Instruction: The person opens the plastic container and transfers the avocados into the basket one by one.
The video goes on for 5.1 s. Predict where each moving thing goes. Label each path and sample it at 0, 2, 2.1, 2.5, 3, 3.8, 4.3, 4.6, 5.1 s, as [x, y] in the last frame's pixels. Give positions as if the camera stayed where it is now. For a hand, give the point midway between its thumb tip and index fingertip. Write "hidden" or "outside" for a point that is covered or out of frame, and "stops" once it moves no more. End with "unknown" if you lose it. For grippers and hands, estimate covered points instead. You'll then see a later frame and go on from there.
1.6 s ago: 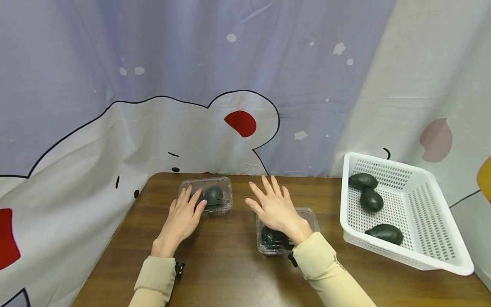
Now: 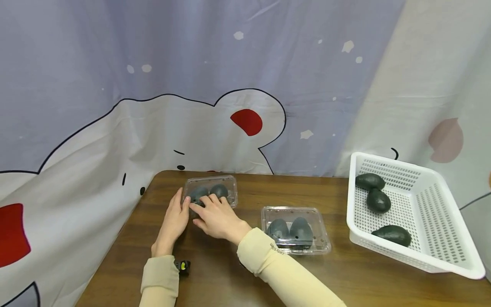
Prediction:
left hand: [186, 191] [186, 204] unknown
right hand: [192, 212] [182, 207] [183, 207] [182, 205] [184, 205] [208, 201] [227, 197] [234, 200] [238, 205]

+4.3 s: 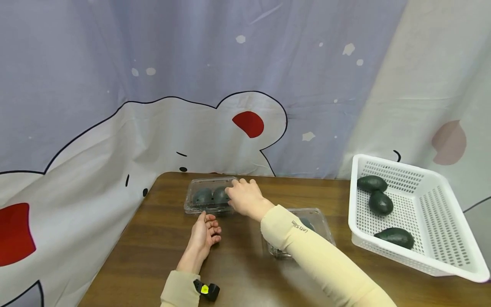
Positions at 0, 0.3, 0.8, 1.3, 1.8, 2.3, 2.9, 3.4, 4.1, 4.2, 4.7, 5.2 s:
left hand: [211, 213] [226, 212] [240, 208] [241, 210] [239, 213] [239, 213] [238, 217] [204, 210] [186, 188] [187, 187] [191, 186] [193, 186]
right hand: [228, 198] [236, 201] [240, 206] [235, 208] [235, 211] [232, 208] [234, 205] [237, 198] [237, 186] [237, 185] [238, 171] [238, 159]

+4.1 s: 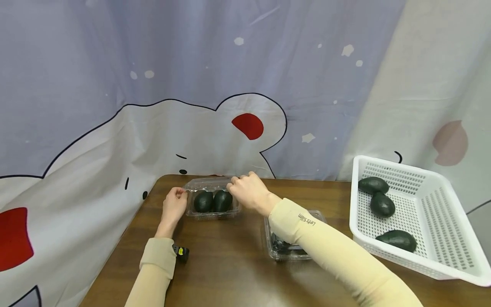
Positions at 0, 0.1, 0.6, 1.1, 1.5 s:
right hand: [236, 189] [237, 187] [237, 173] [237, 161] unknown

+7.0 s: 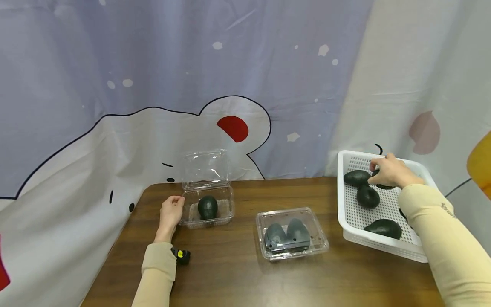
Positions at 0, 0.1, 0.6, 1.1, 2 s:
dark green avocado: hidden [390, 183] [395, 201] [398, 205] hidden

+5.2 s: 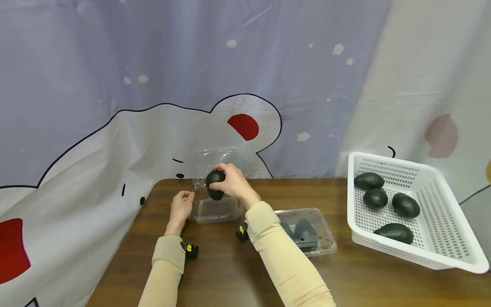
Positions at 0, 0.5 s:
dark green avocado: [216, 184] [240, 170]
right hand: [212, 177] [233, 165]

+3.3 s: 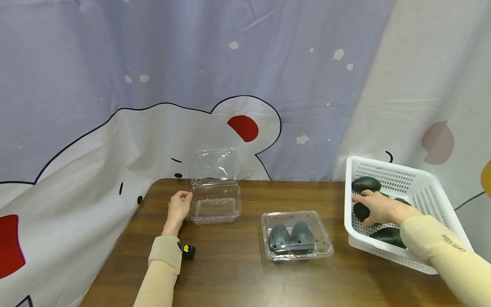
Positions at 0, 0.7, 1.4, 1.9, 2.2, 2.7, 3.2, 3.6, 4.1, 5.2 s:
left hand: [192, 192] [184, 191] [196, 197] [227, 216] [245, 224] [258, 235] [263, 239] [266, 247] [268, 255] [265, 250]
right hand: [355, 212] [352, 187] [337, 195] [319, 212] [304, 222] [284, 233] [270, 248] [270, 257] [271, 255] [275, 244]

